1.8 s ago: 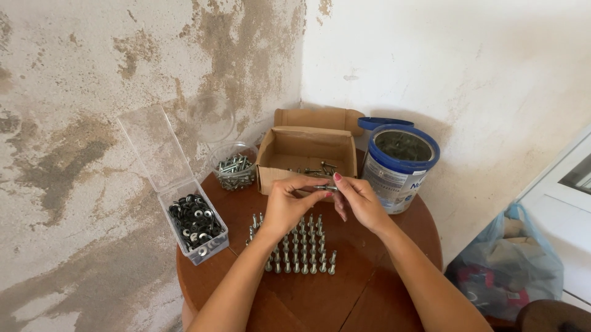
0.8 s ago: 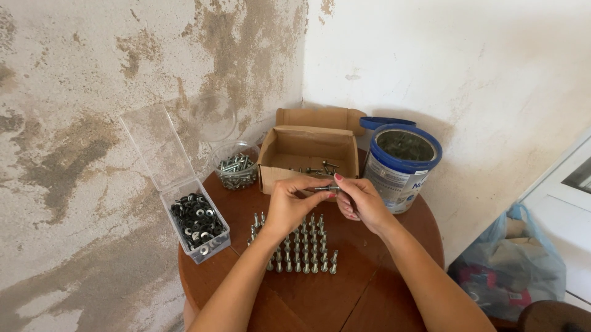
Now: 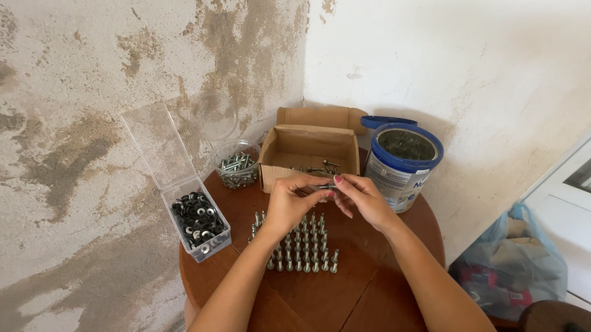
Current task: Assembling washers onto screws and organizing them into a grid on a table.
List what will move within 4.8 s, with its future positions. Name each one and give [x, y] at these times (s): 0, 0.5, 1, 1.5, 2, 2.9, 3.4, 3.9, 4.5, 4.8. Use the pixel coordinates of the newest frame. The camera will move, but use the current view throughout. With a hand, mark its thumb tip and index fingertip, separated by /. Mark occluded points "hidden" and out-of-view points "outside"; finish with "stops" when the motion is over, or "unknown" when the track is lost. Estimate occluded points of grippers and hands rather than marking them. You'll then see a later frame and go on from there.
right hand: [335, 176]/[333, 197] [335, 179]/[329, 190] [333, 179]/[328, 195] [334, 175]/[346, 204] [340, 187]/[342, 186] [325, 198]/[324, 195] [330, 192]/[319, 191] [326, 200]/[325, 195] stops

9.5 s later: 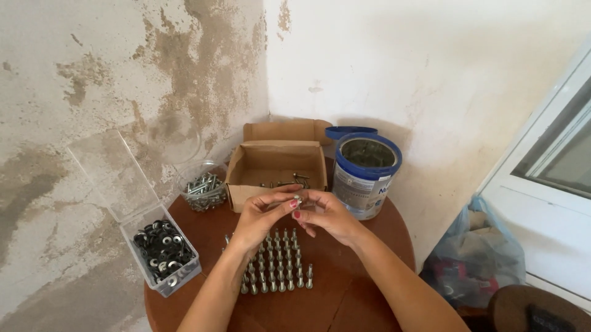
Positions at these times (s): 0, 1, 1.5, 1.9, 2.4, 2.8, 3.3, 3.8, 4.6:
silver screw with washer: [298, 203] [298, 202] [304, 179] [304, 187] hidden hidden hidden hidden hidden
silver hex-head screw: [310, 271] [310, 271] [310, 271] [310, 271] [311, 270] [315, 264] [314, 226] [300, 213] [311, 199]
left hand: [299, 203]/[299, 196] [300, 200]/[301, 190] [289, 191]/[279, 182] [292, 201]/[286, 192] [290, 199]/[285, 193] [297, 203]/[291, 197] [192, 203]/[190, 202] [162, 242]/[166, 244] [210, 220]/[206, 212]
right hand: [291, 214]/[290, 208] [290, 214]/[290, 207] [310, 188]/[308, 189] [309, 190]/[307, 189] [309, 268]/[306, 262] [313, 260]/[315, 263] [316, 226]/[316, 227] [304, 211]/[308, 203] [313, 187]/[305, 197]

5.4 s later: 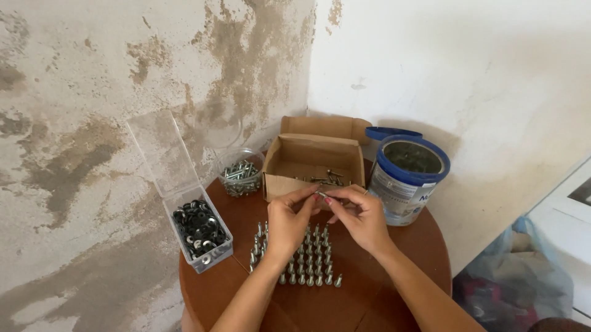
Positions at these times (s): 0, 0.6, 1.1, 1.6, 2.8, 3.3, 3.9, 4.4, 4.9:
silver hex-head screw: [323, 195] [328, 198] [325, 200] [327, 193] [338, 194] [322, 196] [325, 198] [323, 195] [325, 193]
left hand: [318, 197]/[319, 185] [327, 205]/[323, 190] [325, 206]/[319, 193] [321, 202]/[316, 189] unknown
right hand: [326, 202]/[324, 191] [332, 199]/[336, 185] [334, 197]/[334, 198] [337, 196]/[334, 182] [343, 205]/[336, 188] [333, 189]/[325, 192] [332, 196]/[330, 197] [333, 198]/[330, 196] [334, 197]/[332, 190]

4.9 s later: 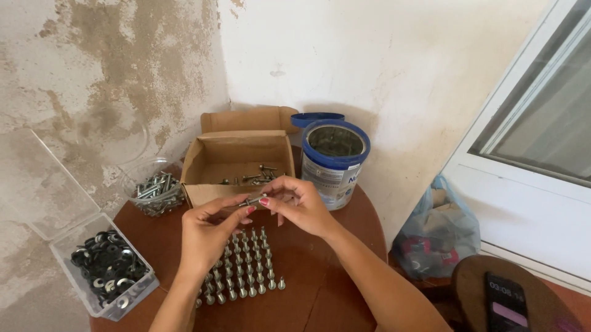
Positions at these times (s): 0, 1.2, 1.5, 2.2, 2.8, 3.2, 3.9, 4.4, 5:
right hand: [263, 202]/[262, 195] [266, 194]/[267, 212] [265, 198]/[262, 197] [266, 195]/[266, 209] [268, 205]/[264, 200] [265, 196]/[264, 210] [265, 196]/[262, 206] [263, 204]/[261, 195] [268, 197]/[264, 192]

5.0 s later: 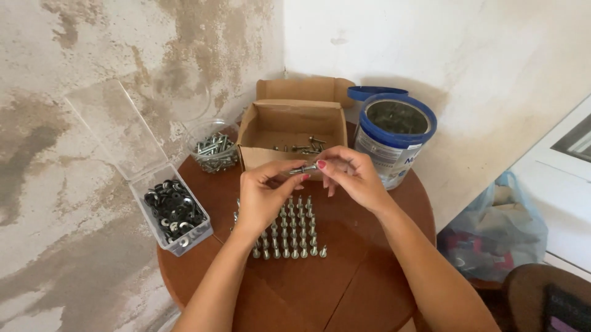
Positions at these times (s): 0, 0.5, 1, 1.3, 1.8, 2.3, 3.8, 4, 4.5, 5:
right hand: [320, 165]/[315, 161] [316, 171]/[314, 166] [316, 173]/[314, 163] [315, 173]/[315, 161] [318, 164]/[314, 177] [317, 173]/[316, 164] [318, 166]/[316, 178] [319, 167]/[315, 171] [318, 174]/[314, 170] [318, 169]/[315, 179]

